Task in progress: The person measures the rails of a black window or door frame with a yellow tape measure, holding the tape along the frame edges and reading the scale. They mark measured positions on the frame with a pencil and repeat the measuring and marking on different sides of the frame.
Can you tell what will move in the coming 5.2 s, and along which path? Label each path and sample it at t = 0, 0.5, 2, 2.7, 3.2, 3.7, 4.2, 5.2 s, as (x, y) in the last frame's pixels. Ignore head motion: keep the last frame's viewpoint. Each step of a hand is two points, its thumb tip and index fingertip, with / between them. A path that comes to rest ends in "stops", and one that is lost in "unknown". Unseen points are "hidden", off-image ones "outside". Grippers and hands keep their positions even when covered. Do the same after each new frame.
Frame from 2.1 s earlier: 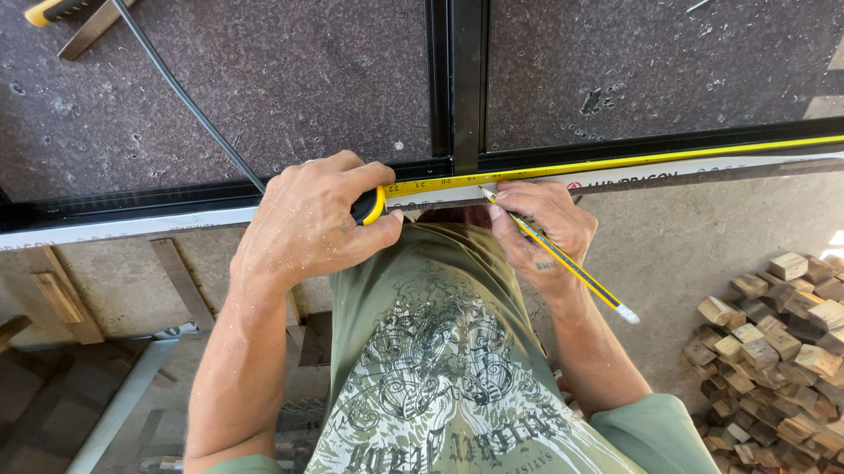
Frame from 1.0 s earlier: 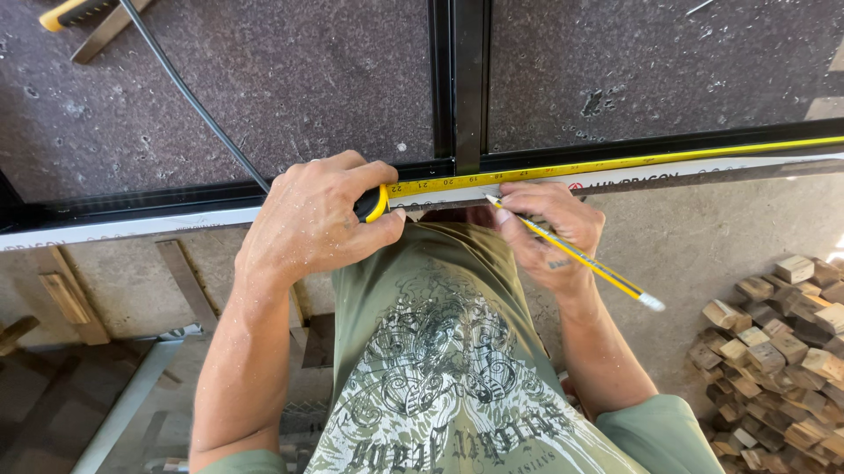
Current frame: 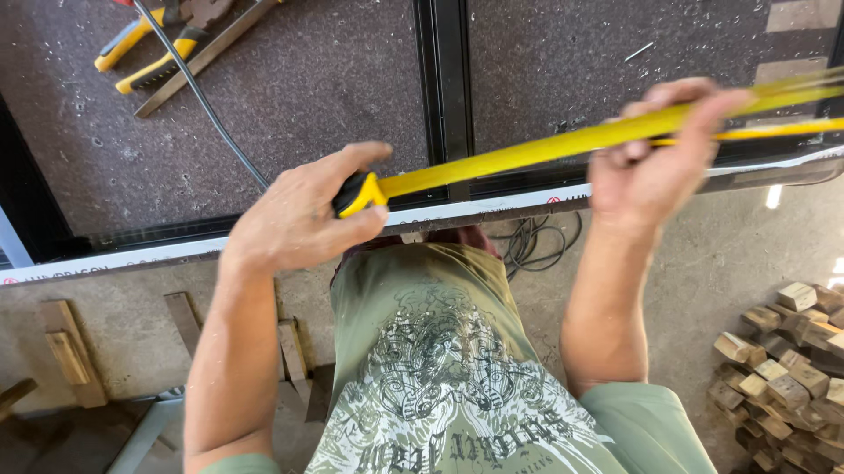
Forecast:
yellow and grey tape measure: (357, 196) (336, 111) (267, 27) stops
yellow and black pencil: (752, 133) (487, 212) (479, 262) (479, 264) (473, 258) (470, 251) (459, 258) (475, 263)
white printed protective film strip: (429, 213) (429, 213) (429, 213) (429, 213) (427, 218) (430, 220) (431, 220) (463, 225)
left hand: (387, 215)/(385, 145) (374, 136)/(315, 59) (411, 229)/(402, 194) (414, 228)/(402, 194) (413, 226)/(402, 196) (413, 228)/(403, 196) (413, 227)/(404, 196) (447, 243)/(446, 212)
right hand: (704, 98)/(642, 103) (495, 211)/(489, 196) (493, 219)/(477, 209) (494, 220)/(482, 209) (481, 211)/(482, 206) (488, 217)/(481, 207) (470, 226)/(475, 223) (478, 227)/(480, 223)

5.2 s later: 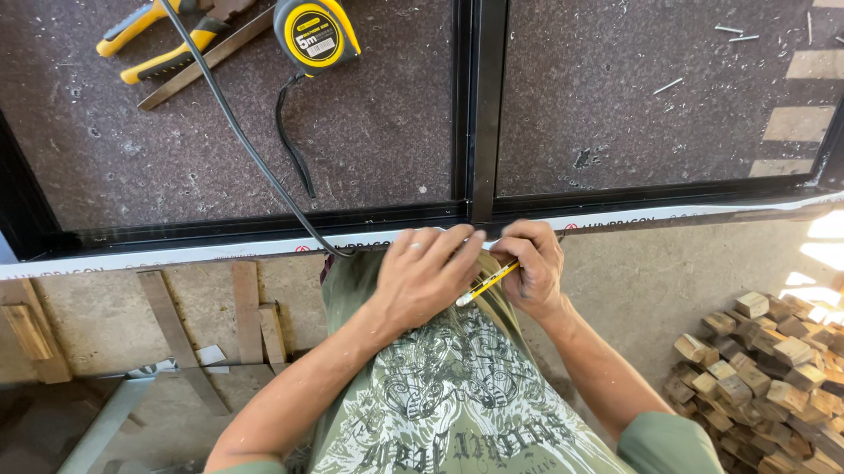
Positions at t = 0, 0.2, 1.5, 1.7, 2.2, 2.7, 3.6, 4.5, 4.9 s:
yellow and grey tape measure: (315, 34) (315, 34) (335, 24) (336, 65) (462, 326) (493, 369) (272, 253) (327, 258) (325, 265)
yellow and black pencil: (491, 280) (488, 285) (558, 253) (622, 289) (544, 281) (535, 314) (820, 180) (813, 189) (714, 307)
white printed protective film strip: (485, 245) (492, 242) (449, 244) stops
left hand: (468, 261)/(472, 233) (487, 260)/(484, 240) (339, 68)/outside (355, 111)/(360, 23) (472, 357)/(461, 282) (507, 399)/(508, 324) (301, 265)/(288, 215) (346, 265)/(338, 220) (348, 273)/(339, 228)
right hand: (495, 243)/(500, 242) (497, 242)/(501, 237) (555, 234)/(556, 228) (577, 250)/(582, 240) (482, 304)/(465, 284) (498, 346)/(489, 321) (798, 164)/(784, 180) (785, 179)/(781, 185) (703, 301)/(641, 278)

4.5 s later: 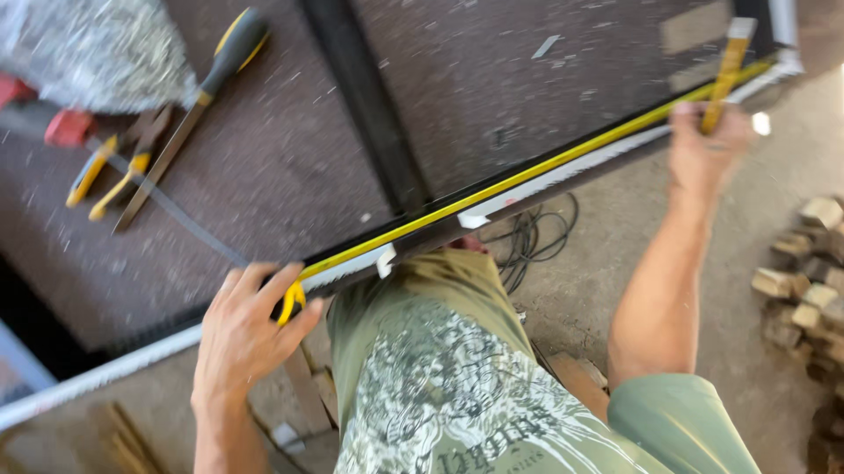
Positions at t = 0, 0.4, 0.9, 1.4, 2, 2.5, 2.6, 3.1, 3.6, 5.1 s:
yellow and grey tape measure: (289, 302) (291, 309) (296, 309) (295, 303) (296, 301) (259, 302) (263, 302) (285, 304) (292, 306) (188, 338)
yellow and black pencil: (724, 79) (652, 224) (521, 260) (516, 258) (514, 255) (502, 264) (502, 263) (531, 254) (523, 260) (487, 230)
left hand: (315, 304)/(296, 267) (319, 310)/(300, 274) (324, 309)/(305, 277) (319, 303)/(302, 275) (319, 301)/(303, 275) (291, 301)/(273, 270) (289, 303)/(271, 270) (312, 306)/(295, 275) (316, 306)/(300, 276) (214, 330)/(206, 308)
right hand: (693, 81)/(695, 87) (639, 223)/(580, 223) (461, 242)/(459, 237) (456, 235)/(458, 230) (455, 234)/(457, 230) (451, 241)/(455, 237) (452, 240)/(456, 236) (469, 232)/(472, 226) (464, 240)/(464, 234) (455, 204)/(455, 203)

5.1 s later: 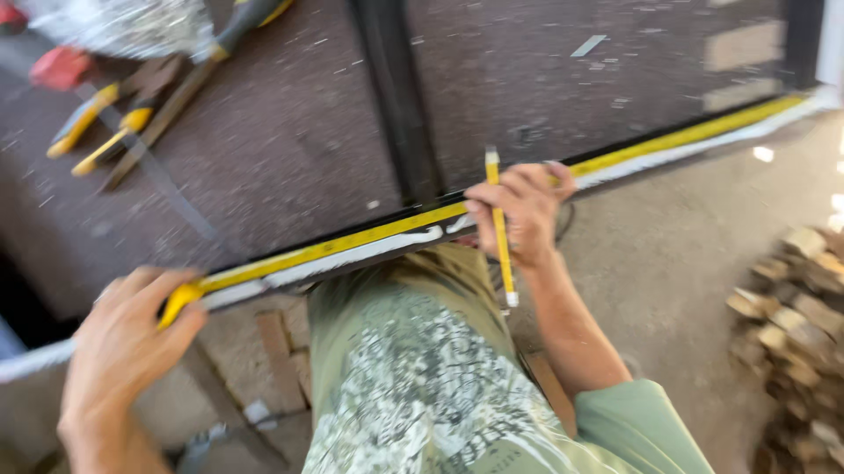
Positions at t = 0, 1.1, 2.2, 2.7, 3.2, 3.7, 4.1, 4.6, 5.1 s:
yellow and grey tape measure: (178, 304) (192, 304) (192, 312) (193, 313) (191, 313) (148, 330) (235, 285) (243, 242) (252, 199)
yellow and black pencil: (501, 230) (536, 273) (523, 271) (523, 272) (526, 270) (653, 201) (688, 186) (477, 219) (486, 263)
left hand: (206, 298)/(199, 274) (210, 287)/(210, 281) (211, 292)/(209, 285) (210, 293)/(208, 286) (209, 293)/(209, 286) (177, 316)/(177, 305) (267, 282)/(247, 226) (327, 166)/(276, 107) (439, 163)/(410, 175)
right hand: (472, 199)/(472, 198) (488, 242)/(485, 228) (467, 235)/(465, 232) (468, 236)/(465, 233) (470, 237)/(468, 234) (669, 199)/(623, 175) (662, 163)/(619, 163) (459, 228)/(465, 200) (462, 223)/(461, 219)

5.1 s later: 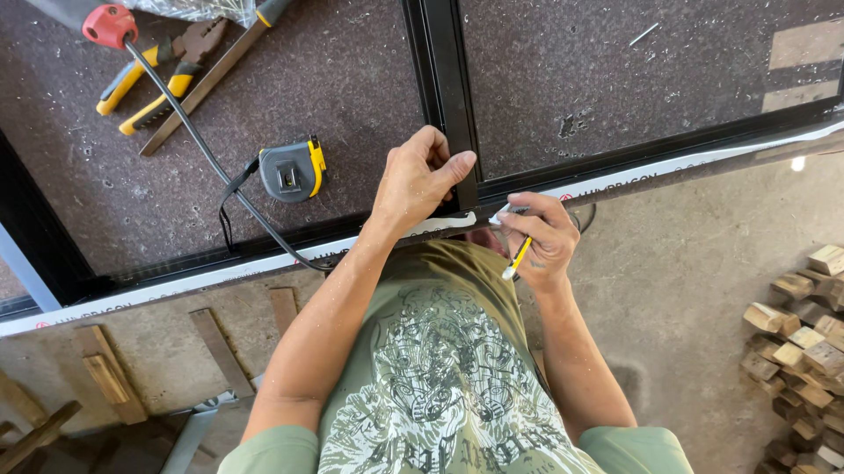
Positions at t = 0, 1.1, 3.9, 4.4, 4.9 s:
yellow and black pencil: (521, 253) (519, 261) hidden hidden outside
left hand: (483, 148)/(449, 158) (444, 243)/(451, 154) (458, 228)/(480, 134) (465, 226)/(481, 131) (465, 234)/(470, 149)

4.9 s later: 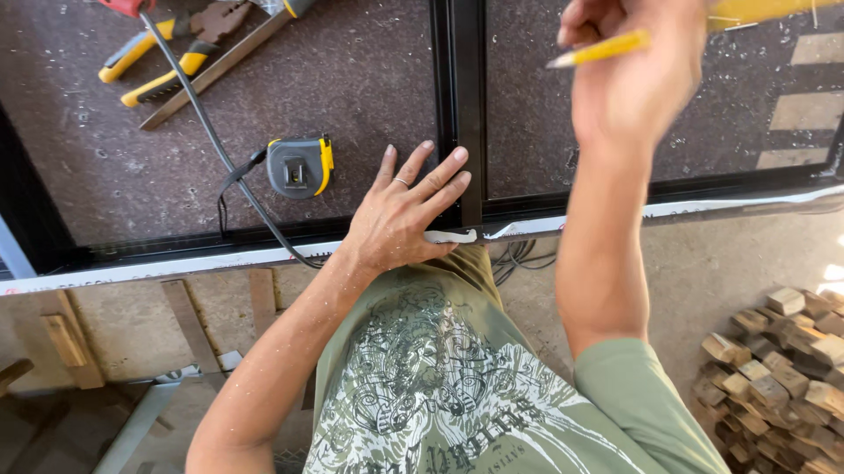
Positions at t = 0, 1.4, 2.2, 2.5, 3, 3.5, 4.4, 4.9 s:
yellow and grey tape measure: (299, 167) (299, 167) (299, 167) (299, 167) (299, 167) (324, 168) (185, 409) (85, 407)
yellow and black pencil: (646, 39) (546, 280) (547, 281) (573, 272) (560, 266) (619, 295) (277, 334) (413, 427)
white printed protective film strip: (448, 237) (448, 237) (448, 237) (448, 237) (406, 244) (401, 235) stops
left hand: (461, 247)/(477, 166) (451, 250)/(473, 178) (451, 255)/(475, 178) (452, 252)/(467, 179) (402, 272)/(400, 270) (339, 186)/(342, 113) (187, 438)/(173, 350) (123, 415)/(151, 369)
right hand: outside (486, 242)/(490, 238) (485, 244)/(491, 240) (510, 243)/(517, 236) (544, 243)/(526, 208) (642, 276)/(575, 245) (242, 381)/(253, 358) (378, 419)/(394, 422)

